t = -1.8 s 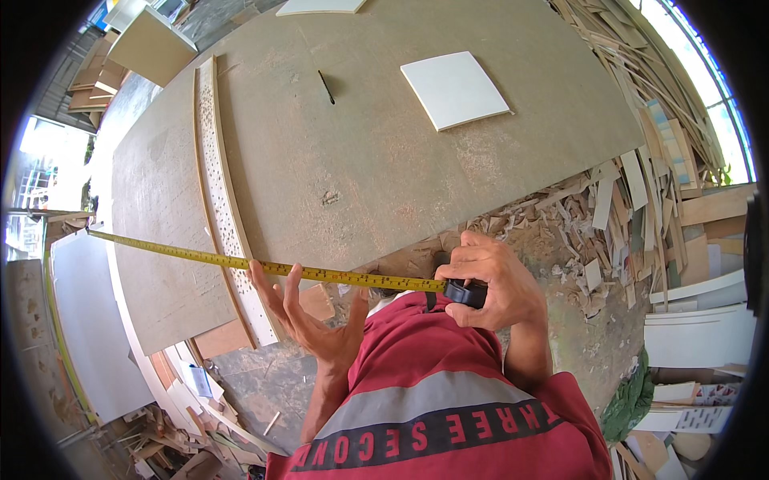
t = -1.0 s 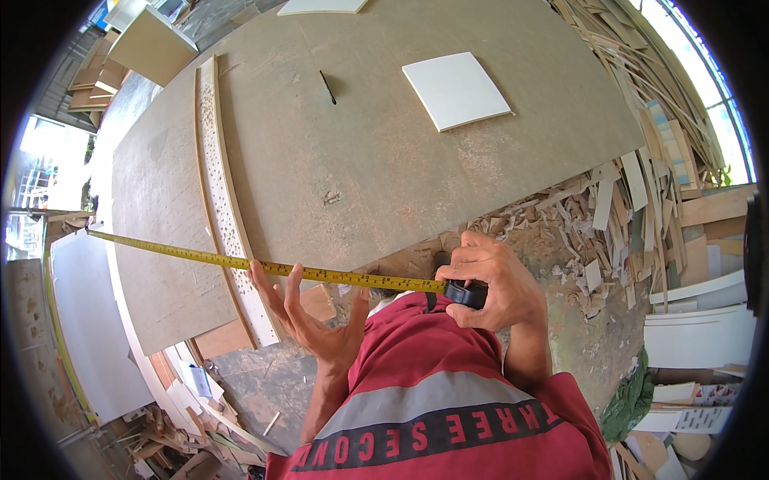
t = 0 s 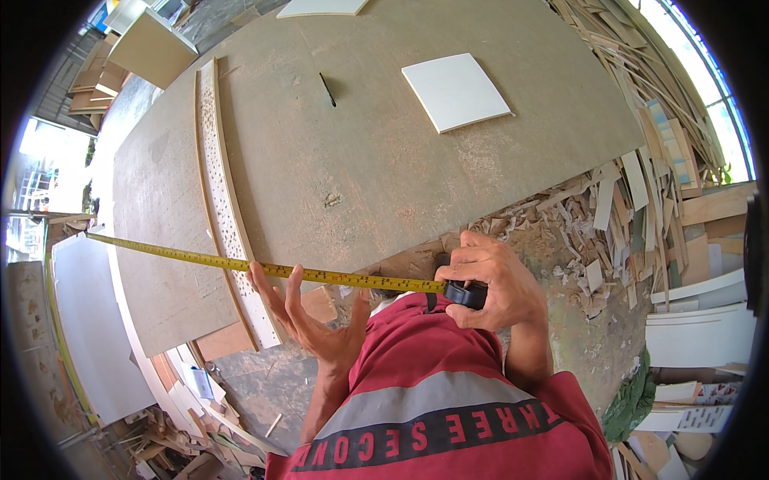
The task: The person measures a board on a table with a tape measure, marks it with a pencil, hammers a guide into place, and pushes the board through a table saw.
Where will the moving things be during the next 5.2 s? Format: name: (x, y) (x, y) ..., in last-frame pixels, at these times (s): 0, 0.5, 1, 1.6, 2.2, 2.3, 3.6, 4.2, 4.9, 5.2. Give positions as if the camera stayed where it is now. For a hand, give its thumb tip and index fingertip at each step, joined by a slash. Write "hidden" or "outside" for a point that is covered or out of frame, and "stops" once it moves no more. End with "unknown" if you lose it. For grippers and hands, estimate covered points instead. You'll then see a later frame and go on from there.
black and yellow tape measure: (466, 293) (465, 293) (462, 291) (444, 295) (435, 243) (434, 237) (436, 199) stops
left hand: (359, 289)/(302, 267) (358, 287)/(301, 268) (357, 287)/(300, 265) (343, 283)/(295, 254) (385, 255)/(386, 240) (400, 251)/(401, 240) (407, 210)/(408, 201) (407, 218)/(409, 207) stops
right hand: (462, 303)/(448, 277) (459, 304)/(446, 276) (455, 303)/(443, 277) (438, 308)/(430, 281) (430, 258)/(421, 228) (429, 251)/(419, 219) (467, 123)/(465, 125) (487, 118)/(477, 110) (470, 127)/(465, 128) (471, 128)/(466, 131)

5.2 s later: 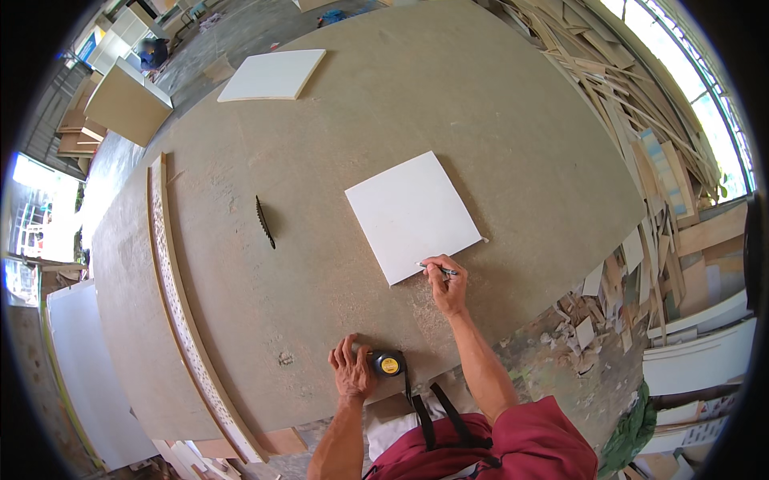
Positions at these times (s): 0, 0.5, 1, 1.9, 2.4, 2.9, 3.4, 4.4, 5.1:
black and yellow tape measure: (387, 364) (387, 364) (387, 364) (387, 364) (387, 364) (387, 364) (386, 362) (298, 476) outside
dark pen: (440, 269) (445, 269) (446, 268) (450, 241) (395, 195) (443, 242) hidden hidden (291, 462)
square white board: (413, 216) (413, 216) (413, 216) (413, 216) (418, 221) (456, 269) (455, 265) (456, 272) (456, 272)
left hand: (368, 361)/(368, 349) (366, 362)/(366, 349) (365, 363)/(366, 350) (369, 358)/(368, 348) (371, 356)/(370, 343) (372, 352)/(370, 342) (370, 349)/(368, 336) (274, 436)/(284, 425) (252, 454)/(267, 455)
right hand: (432, 263)/(426, 265) (435, 262)/(429, 264) (438, 261)/(431, 262) (440, 235)/(436, 226) (390, 194)/(388, 176) (437, 242)/(436, 221) (504, 280)/(514, 258) (300, 456)/(292, 439) (299, 471)/(281, 457)

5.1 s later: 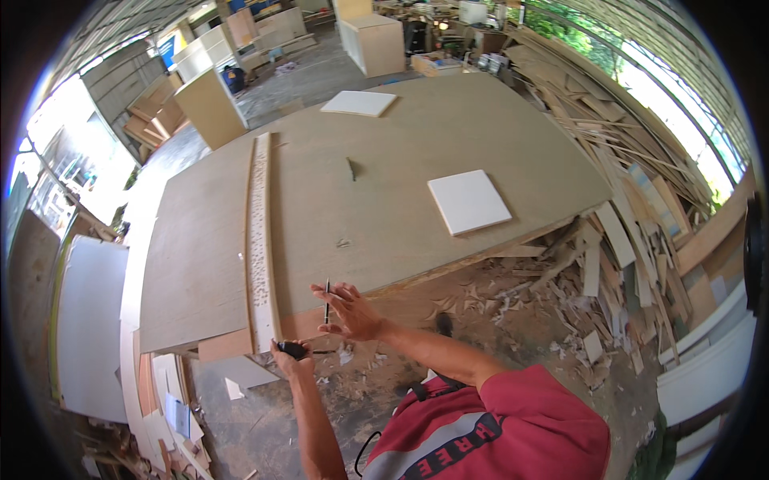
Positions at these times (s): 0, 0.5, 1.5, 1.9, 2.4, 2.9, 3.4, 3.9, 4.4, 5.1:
black and yellow tape measure: (292, 349) (349, 342) (435, 324) (437, 339) (408, 365) (423, 351) (420, 354) (394, 384) (355, 430) (325, 443)
dark pen: (327, 302) (530, 304) (563, 362) (538, 399) (553, 397) (553, 410) (556, 392) (544, 379) (500, 344) hidden
left hand: (270, 340)/(285, 343) (339, 406)/(336, 413) (431, 332)/(419, 325) (431, 348)/(418, 341) (403, 372)/(389, 367) (418, 358)/(404, 355) (419, 360)/(402, 356) (397, 390)/(382, 387) (365, 430)/(354, 433) (337, 440)/(332, 444)
right hand: (326, 324)/(322, 289) (529, 306)/(530, 312) (557, 369)/(558, 367) (535, 406)/(536, 404) (556, 407)/(552, 404) (556, 414)/(552, 413) (559, 403)/(555, 403) (550, 388)/(547, 387) (501, 357)/(502, 353) (453, 376)/(451, 376)

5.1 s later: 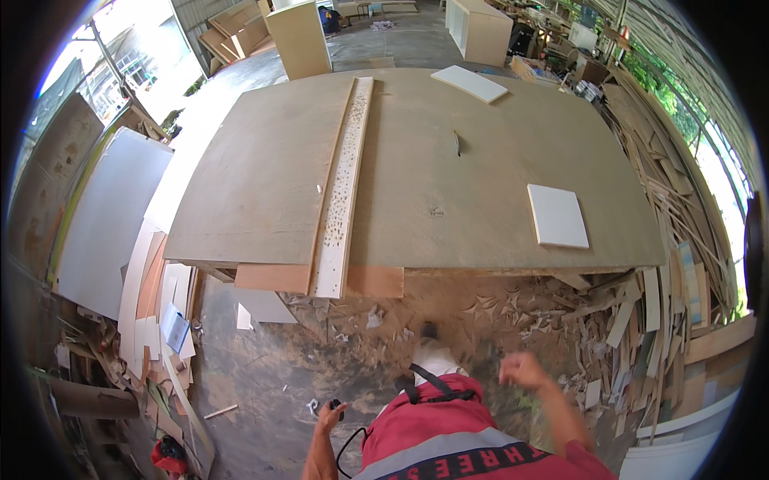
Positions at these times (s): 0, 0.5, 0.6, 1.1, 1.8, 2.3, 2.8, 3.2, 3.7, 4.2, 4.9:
black and yellow tape measure: (335, 407) (297, 368) (285, 353) (306, 250) (444, 216) (458, 183) (478, 181) (478, 182) (464, 176) hidden hidden
rectangular white board: (470, 83) (470, 83) (470, 83) (470, 83) (470, 83) (470, 83) (470, 83) (467, 84) (576, 161) (640, 255) (654, 291)
left hand: (345, 405)/(337, 408) (305, 362)/(300, 367) (290, 344)/(287, 350) (313, 241)/(313, 247) (457, 216)/(442, 210) (466, 185)/(457, 174) (485, 184)/(476, 171) (483, 186)/(475, 172) (471, 179)/(461, 171) (417, 287)/(401, 298) (500, 350)/(492, 362)
right hand: (502, 373)/(500, 374) (481, 374)/(477, 377) (481, 368)/(478, 370) (489, 360)/(491, 365) (526, 378)/(525, 380) (575, 290)/(576, 292) (484, 112)/(489, 105) (469, 104)/(474, 95) (574, 196)/(583, 184) (638, 281)/(641, 298) (653, 309)/(645, 318)

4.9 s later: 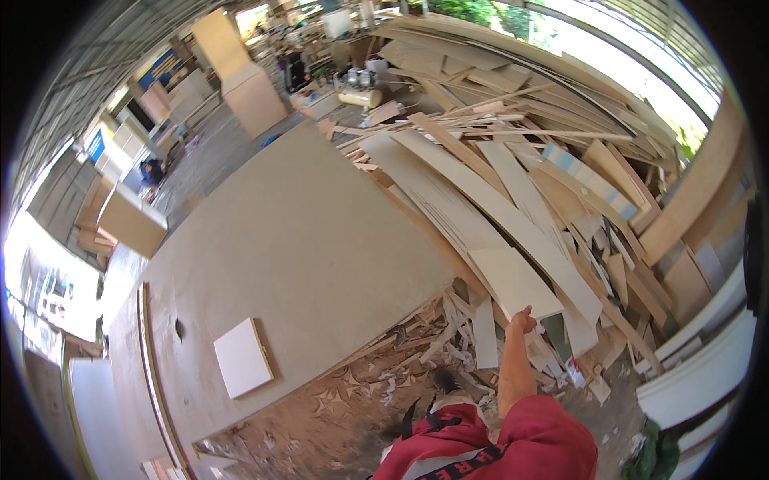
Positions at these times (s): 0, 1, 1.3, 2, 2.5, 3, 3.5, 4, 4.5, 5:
black and yellow tape measure: hidden (242, 408) (241, 390) (348, 352) (310, 379) (301, 463) (287, 472) outside outside outside
square white board: (243, 358) (243, 358) (244, 351) (409, 305) (530, 303) (503, 288) (471, 294) hidden hidden hidden
rectangular white board: (514, 283) (485, 256) (485, 256) (485, 256) (485, 256) (485, 256) hidden hidden hidden hidden
left hand: (279, 470)/(285, 476) (246, 407)/(236, 404) (248, 386)/(247, 384) (357, 360)/(356, 337) (316, 373)/(313, 364) (287, 451)/(293, 453) (273, 465)/(279, 462) outside outside outside
right hand: (529, 305)/(525, 318) (340, 309)/(342, 301) (272, 363)/(278, 344) (454, 318)/(456, 316) (536, 325)/(540, 330) (502, 307)/(500, 307) (370, 385)/(369, 380) (282, 452)/(285, 449) (203, 450)/(205, 450) outside

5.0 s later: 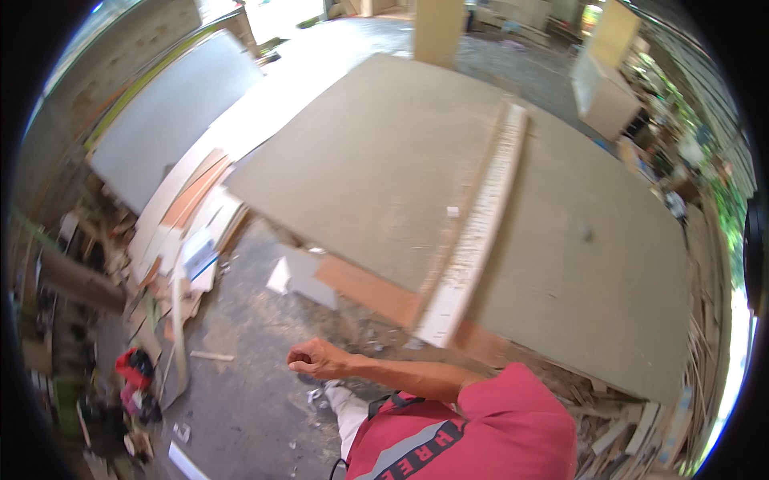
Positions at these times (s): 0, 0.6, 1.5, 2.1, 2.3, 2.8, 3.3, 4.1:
black and yellow tape measure: (254, 411) (158, 307) (221, 133) (258, 80) (281, 82) (337, 59) (381, 45) (430, 46)
left hand: (317, 473)/(323, 479) (145, 306)/(153, 302) (189, 221)/(187, 223) (260, 84)/(257, 84) (282, 86)/(280, 86) (303, 87)/(299, 87) (385, 52)/(383, 52) (434, 48)/(433, 49)
right hand: (293, 364)/(294, 361) (143, 321)/(140, 304) (239, 140)/(249, 145) (306, 100)/(309, 104) (336, 84)/(340, 84) (383, 60)/(388, 62) (397, 101)/(397, 103) (501, 67)/(501, 69)

